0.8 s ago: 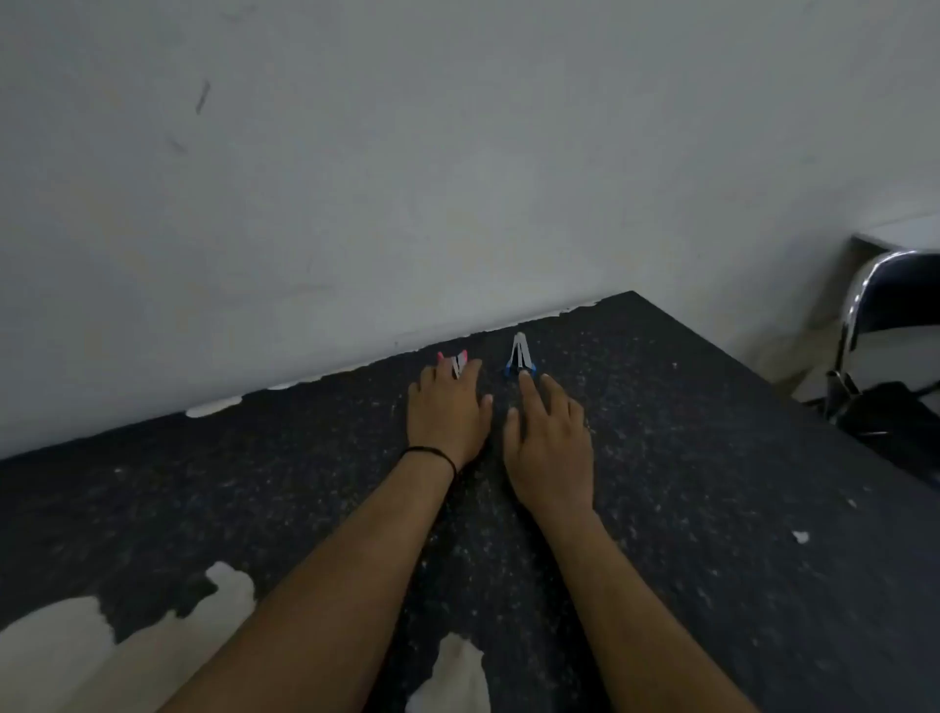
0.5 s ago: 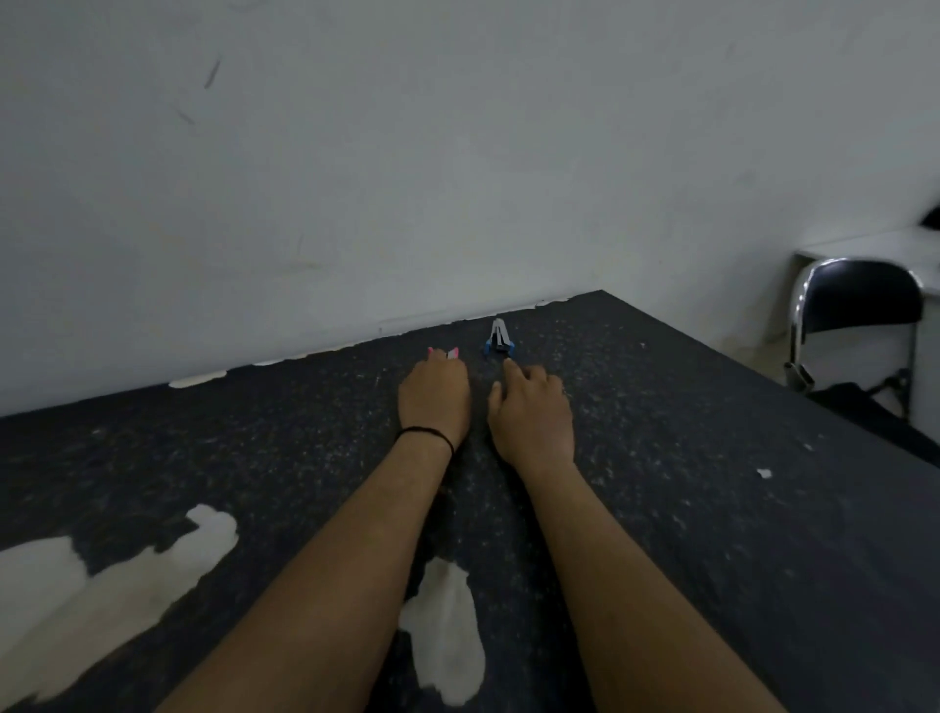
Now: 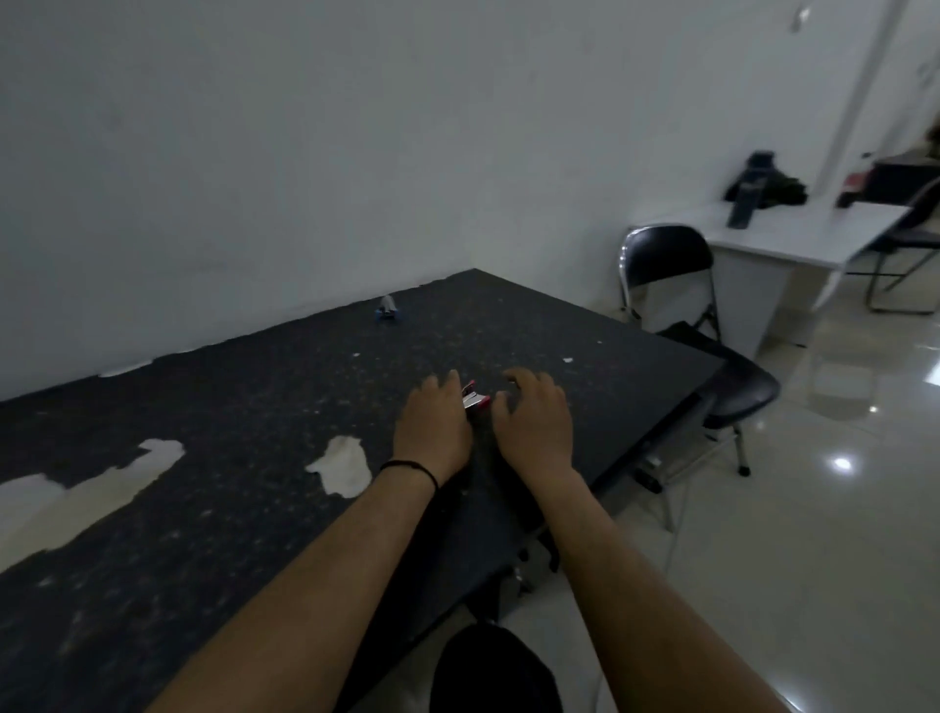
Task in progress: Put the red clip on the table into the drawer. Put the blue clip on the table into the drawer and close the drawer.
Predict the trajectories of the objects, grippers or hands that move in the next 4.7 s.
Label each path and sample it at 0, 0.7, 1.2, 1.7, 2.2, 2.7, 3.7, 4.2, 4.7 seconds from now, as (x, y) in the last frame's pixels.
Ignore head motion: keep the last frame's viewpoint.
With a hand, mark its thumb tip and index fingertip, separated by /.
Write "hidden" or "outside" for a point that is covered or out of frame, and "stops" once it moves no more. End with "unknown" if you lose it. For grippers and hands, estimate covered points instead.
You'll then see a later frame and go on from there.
red clip: (473, 397) (670, 452) (689, 468) (702, 529) (652, 513) stops
blue clip: (386, 309) (386, 309) (386, 309) (386, 309) (386, 309) (386, 309) (386, 309) (422, 344) (602, 407)
black desk drawer: (624, 478) (660, 470) (677, 513) (687, 519) (670, 509) (644, 509) stops
left hand: (457, 416)/(449, 369) (633, 454)/(644, 418) (643, 460)/(665, 433) (670, 492)/(662, 494) (636, 419)/(656, 417) (521, 398)/(517, 390) (407, 317)/(398, 307) (403, 354)/(411, 345) (582, 425)/(592, 379)
right hand: (500, 396)/(507, 377) (655, 490)/(643, 477) (719, 551)/(710, 527) (726, 569)/(717, 542) (711, 547)/(701, 523) (686, 453)/(704, 421) (435, 322)/(443, 318) (446, 349)/(443, 320) (616, 428)/(621, 424)

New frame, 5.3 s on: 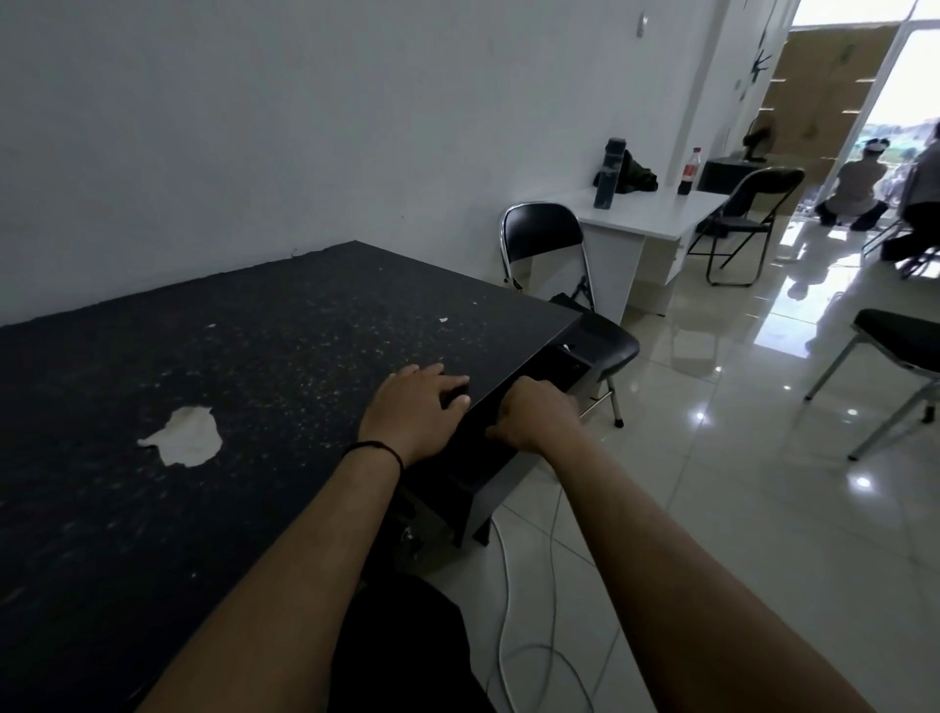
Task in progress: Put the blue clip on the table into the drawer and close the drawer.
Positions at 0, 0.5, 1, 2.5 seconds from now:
blue clip: (485, 397) (500, 434) (500, 434) hidden
black desk drawer: (514, 445) (514, 445) (517, 442) (477, 431)
right hand: (483, 430)/(502, 424) (507, 407)/(507, 408) (555, 460)/(554, 454) (491, 407)/(496, 399)

